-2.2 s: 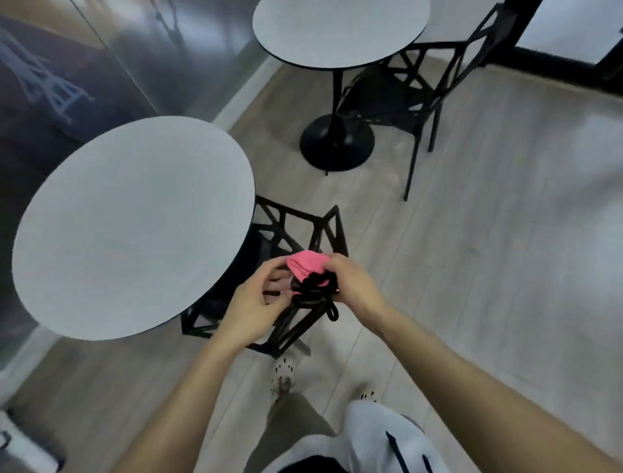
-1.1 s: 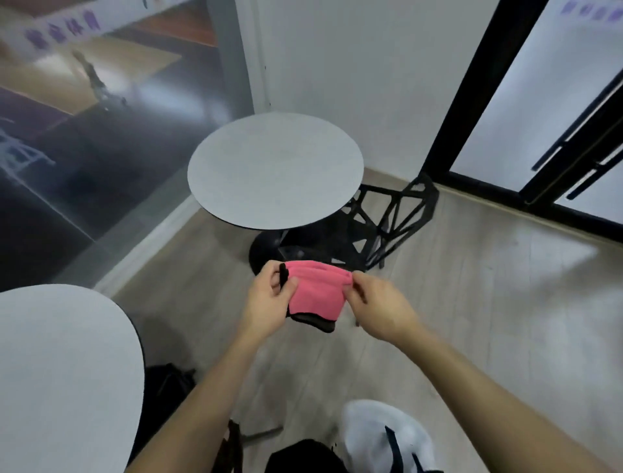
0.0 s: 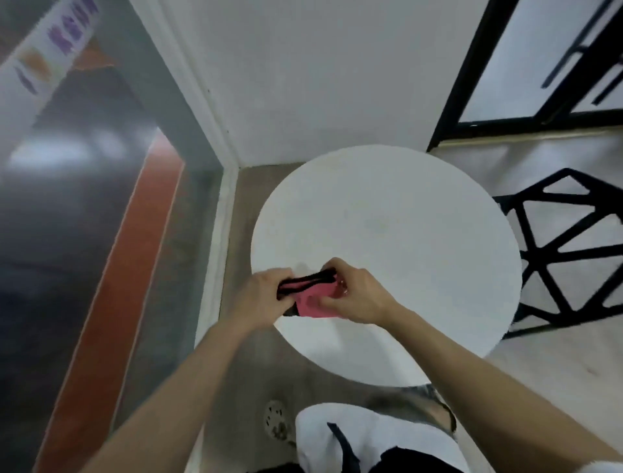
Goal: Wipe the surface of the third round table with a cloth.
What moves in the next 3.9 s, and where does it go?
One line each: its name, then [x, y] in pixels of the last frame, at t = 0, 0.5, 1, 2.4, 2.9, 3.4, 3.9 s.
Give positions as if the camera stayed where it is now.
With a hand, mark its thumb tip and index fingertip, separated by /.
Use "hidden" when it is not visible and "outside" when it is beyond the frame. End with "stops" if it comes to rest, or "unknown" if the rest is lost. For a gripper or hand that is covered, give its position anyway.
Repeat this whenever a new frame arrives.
pink cloth with black trim: [313, 295] [361, 282] [356, 221] [289, 226] [276, 248] [282, 254] [310, 191]
left hand: [292, 296]/[291, 295] [312, 247]/[318, 244] [310, 203]/[328, 204] [321, 167]/[344, 180] [322, 169]/[346, 182] stops
right hand: [319, 297]/[324, 283] [374, 268]/[374, 281] [354, 234]/[362, 220] [293, 217]/[307, 235] [293, 234]/[295, 264] [293, 236]/[306, 259] [308, 178]/[326, 185]

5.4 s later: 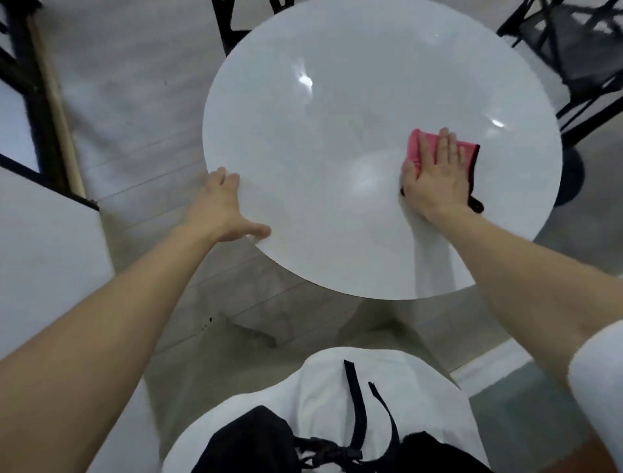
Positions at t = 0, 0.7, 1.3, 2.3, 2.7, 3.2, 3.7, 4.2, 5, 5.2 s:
pink cloth with black trim: [440, 166] [287, 183] [258, 202] [305, 161] [333, 159] [498, 187] [531, 172] [537, 149] [464, 163] [487, 160]
left hand: [272, 232]/[235, 178] [276, 241]/[212, 177] [193, 209]/[191, 187] [250, 220]/[253, 183] [256, 246]/[252, 187] [301, 234]/[285, 181] [400, 243]/[428, 157] [397, 240]/[421, 156] stops
right hand: [410, 157]/[429, 132] [269, 199]/[255, 168] [238, 213]/[232, 179] [283, 166]/[283, 138] [304, 156]/[320, 129] [462, 174]/[487, 154] [503, 170]/[515, 141] [509, 150]/[519, 120] [444, 162]/[451, 131] [469, 170]/[459, 140]

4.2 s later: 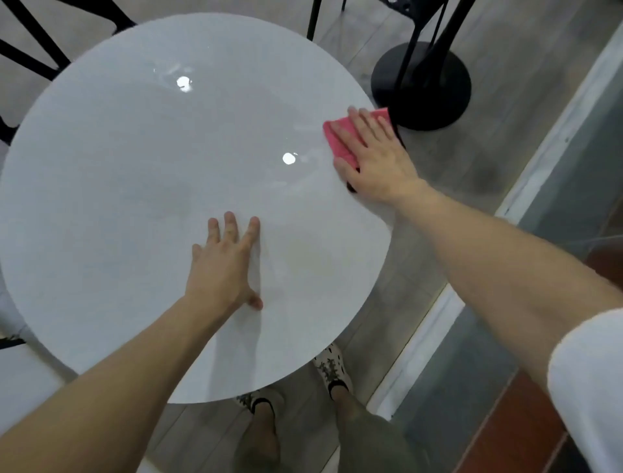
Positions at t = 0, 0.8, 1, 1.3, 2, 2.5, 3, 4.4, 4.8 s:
pink cloth with black trim: [363, 144] [296, 196] [317, 182] [300, 171] [251, 243] [172, 260] [241, 229] [127, 327] [304, 318]
left hand: [267, 305]/[252, 208] [264, 303]/[252, 208] [263, 302]/[252, 208] [265, 300]/[249, 207] [174, 355]/[104, 269] [172, 356]/[106, 269] [152, 359]/[107, 280] [80, 350]/[79, 272] [106, 340]/[88, 276]
right hand: [337, 157]/[335, 119] [275, 207]/[268, 170] [305, 200]/[282, 173] [274, 179]/[276, 141] [233, 263]/[219, 223] [144, 283]/[133, 243] [206, 228]/[231, 192] [99, 326]/[114, 289] [274, 306]/[295, 269]

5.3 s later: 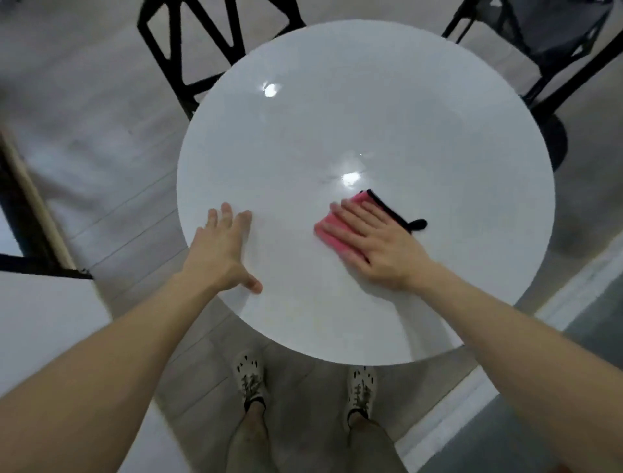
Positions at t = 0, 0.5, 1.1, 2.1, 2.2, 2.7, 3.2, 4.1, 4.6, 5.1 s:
pink cloth with black trim: [359, 227] [291, 166] [231, 112] [190, 181] [188, 184] [210, 134] [222, 96] [319, 50] [325, 69] [358, 80]
left hand: [268, 292]/[247, 211] [226, 241]/[181, 205] [228, 246]/[174, 209] [227, 243]/[175, 210] [225, 243]/[175, 211] [237, 226]/[168, 162] [250, 199]/[202, 115] [251, 195]/[205, 110] [250, 195]/[208, 109] [239, 198]/[242, 139]
right hand: [343, 243]/[326, 216] [289, 186]/[263, 171] [205, 129]/[201, 97] [174, 196]/[153, 172] [180, 206]/[149, 189] [198, 153]/[175, 133] [203, 106]/[194, 86] [301, 51]/[320, 25] [306, 71]/[324, 41] [331, 74]/[339, 53]

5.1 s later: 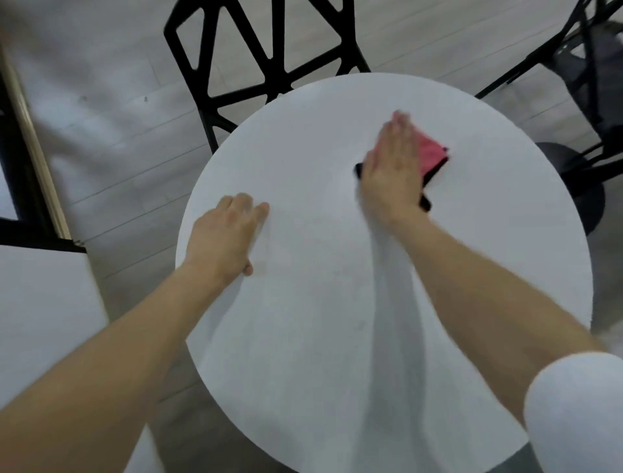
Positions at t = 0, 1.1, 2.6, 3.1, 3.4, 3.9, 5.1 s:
pink cloth with black trim: [406, 164] [377, 237] [465, 360] [455, 366] [458, 366] [391, 239] [358, 106]
left hand: [246, 271]/[262, 203] [283, 326]/[278, 218] [292, 346]/[319, 246] [292, 346]/[318, 247] [297, 351]/[321, 250] [277, 277]/[273, 183] [361, 251]/[352, 166]
right hand: [377, 148]/[392, 122] [331, 239]/[356, 200] [430, 357]/[445, 346] [517, 368]/[540, 343] [437, 338]/[465, 314] [370, 234]/[369, 199] [334, 101]/[335, 75]

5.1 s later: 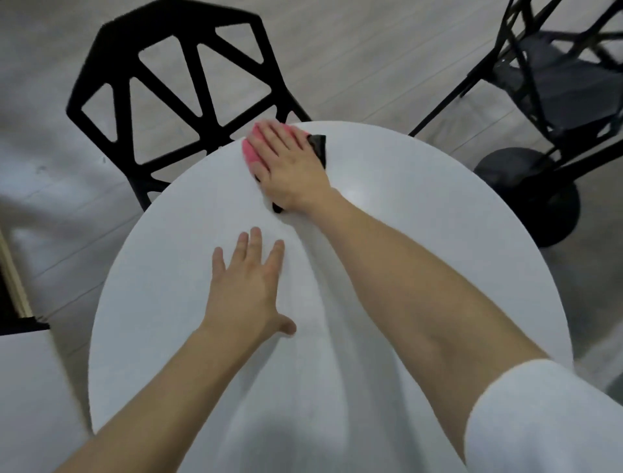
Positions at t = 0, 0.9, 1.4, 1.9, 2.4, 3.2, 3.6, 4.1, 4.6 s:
pink cloth with black trim: [282, 161] [515, 252] [513, 251] [486, 212] [440, 452] [387, 273] [433, 216] [360, 200] [304, 185]
left hand: [304, 323]/[281, 228] [401, 339]/[384, 226] [403, 341]/[387, 226] [405, 344]/[388, 228] [359, 304]/[347, 265] [291, 302]/[288, 268] [286, 303]/[286, 271] [284, 306]/[272, 269] [283, 306]/[272, 270]
right hand: [256, 160]/[256, 131] [483, 268]/[466, 230] [484, 264]/[469, 228] [456, 211]/[443, 180] [411, 460]/[399, 411] [358, 259]/[364, 225] [400, 200]/[413, 170] [329, 198]/[333, 165] [277, 183]/[278, 154]

